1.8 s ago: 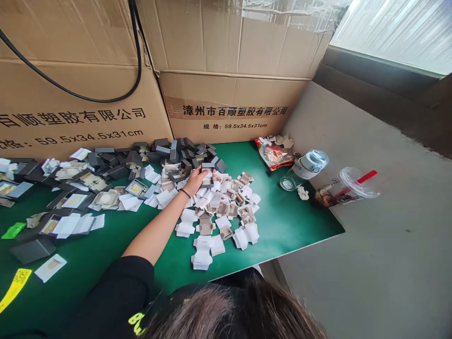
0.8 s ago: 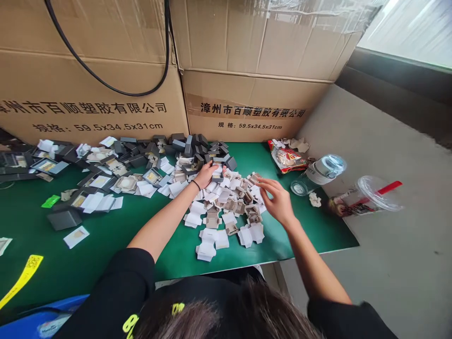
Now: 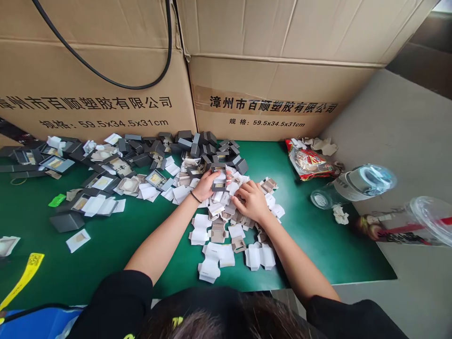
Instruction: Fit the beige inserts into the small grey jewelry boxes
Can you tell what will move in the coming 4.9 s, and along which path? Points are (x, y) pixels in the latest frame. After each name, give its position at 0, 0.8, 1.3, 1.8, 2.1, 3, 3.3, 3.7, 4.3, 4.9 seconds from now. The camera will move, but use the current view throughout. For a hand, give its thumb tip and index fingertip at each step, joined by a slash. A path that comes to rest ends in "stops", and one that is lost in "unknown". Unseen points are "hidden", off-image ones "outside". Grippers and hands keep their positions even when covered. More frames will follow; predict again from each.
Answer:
small grey jewelry box: (219, 181) (219, 180) (215, 178) (215, 179) (215, 179) (218, 180) (218, 180) (221, 181) (223, 177) (229, 177)
left hand: (222, 172)/(227, 171) (221, 173)/(227, 170) (217, 172)/(222, 166) (216, 171)/(220, 165) (217, 171)/(222, 165) (219, 170)/(227, 166) (219, 171)/(225, 167) (222, 172)/(225, 170) (221, 170)/(227, 165) (224, 173)/(227, 176)
right hand: (232, 197)/(238, 200) (235, 190)/(236, 181) (230, 184)/(233, 186) (229, 185)/(231, 182) (228, 185)/(228, 182) (239, 174)/(237, 176) (240, 176)/(248, 159) (243, 175)/(250, 158) (245, 172)/(247, 170) (243, 175)/(239, 173)

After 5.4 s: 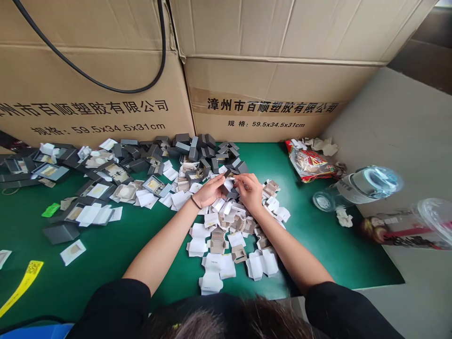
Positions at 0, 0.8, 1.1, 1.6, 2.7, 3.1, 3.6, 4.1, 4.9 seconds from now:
small grey jewelry box: (230, 186) (233, 184) (230, 181) (214, 181) (209, 184) (212, 187) (208, 185) stops
left hand: (226, 178)/(227, 180) (228, 182)/(231, 176) (229, 185)/(232, 175) (216, 172)/(224, 172) (209, 171)/(218, 168) (215, 174)/(224, 173) (208, 171)/(216, 169) stops
right hand: (239, 179)/(233, 179) (239, 179)/(241, 175) (237, 181)/(240, 177) (236, 190)/(235, 197) (233, 184)/(238, 177) (232, 187)/(237, 177) (232, 188)/(235, 176) (231, 187)/(234, 174) (229, 189)/(231, 172)

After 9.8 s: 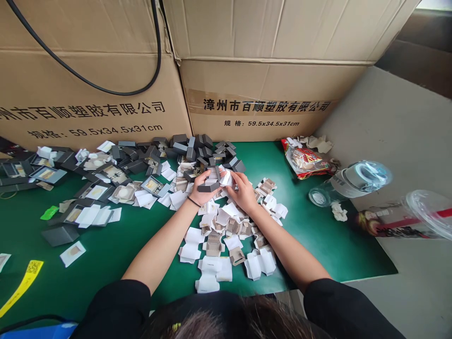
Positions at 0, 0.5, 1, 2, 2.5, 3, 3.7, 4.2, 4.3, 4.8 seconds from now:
small grey jewelry box: (209, 183) (211, 185) (217, 183) (221, 178) (220, 175) stops
left hand: (210, 171)/(220, 168) (212, 172)/(222, 171) (216, 171)/(221, 170) (215, 171)/(223, 164) (219, 178)/(222, 167) (218, 178)/(220, 167) (216, 175)/(217, 166) stops
right hand: (228, 186)/(228, 172) (225, 187)/(228, 172) (232, 182)/(234, 169) (233, 182)/(236, 168) (223, 189)/(223, 177) (221, 190)/(222, 178) (221, 190)/(221, 187) (221, 189)/(222, 188) (222, 189)/(222, 187) (224, 188)/(224, 192)

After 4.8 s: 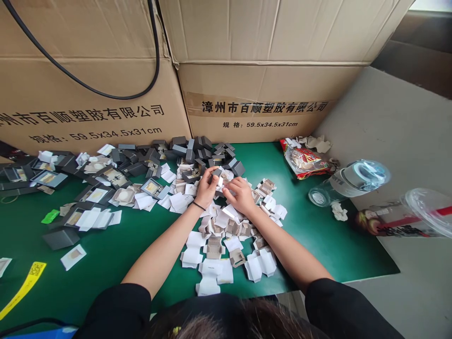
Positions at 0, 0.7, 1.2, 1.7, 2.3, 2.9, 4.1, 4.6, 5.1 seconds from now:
small grey jewelry box: (219, 174) (222, 177) (221, 176) (222, 177) (224, 177) (222, 178) (229, 179) (227, 176) (228, 175)
left hand: (216, 176)/(218, 168) (221, 180)/(223, 170) (220, 178)/(222, 170) (222, 179)/(225, 172) (221, 178)/(226, 173) (220, 176)/(223, 171) (222, 178)/(227, 170) (224, 177)/(227, 178) (222, 176)/(226, 175)
right hand: (223, 189)/(224, 193) (222, 191)/(223, 183) (224, 191)/(221, 186) (222, 193)/(222, 191) (220, 193)/(219, 194) (219, 194)/(218, 191) (233, 178)/(231, 181) stops

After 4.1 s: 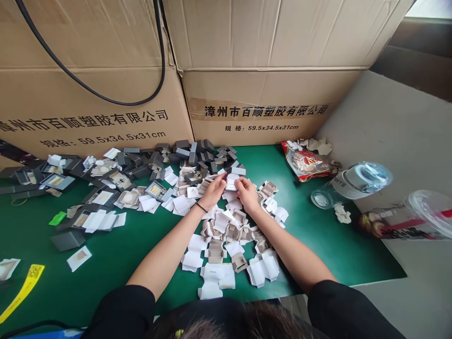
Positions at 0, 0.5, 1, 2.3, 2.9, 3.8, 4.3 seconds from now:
left hand: (224, 180)/(230, 172) (227, 179)/(229, 180) (225, 178)/(229, 177) (230, 183)/(232, 184) (226, 180)/(232, 178) (232, 191)/(235, 180) (231, 191)/(234, 179)

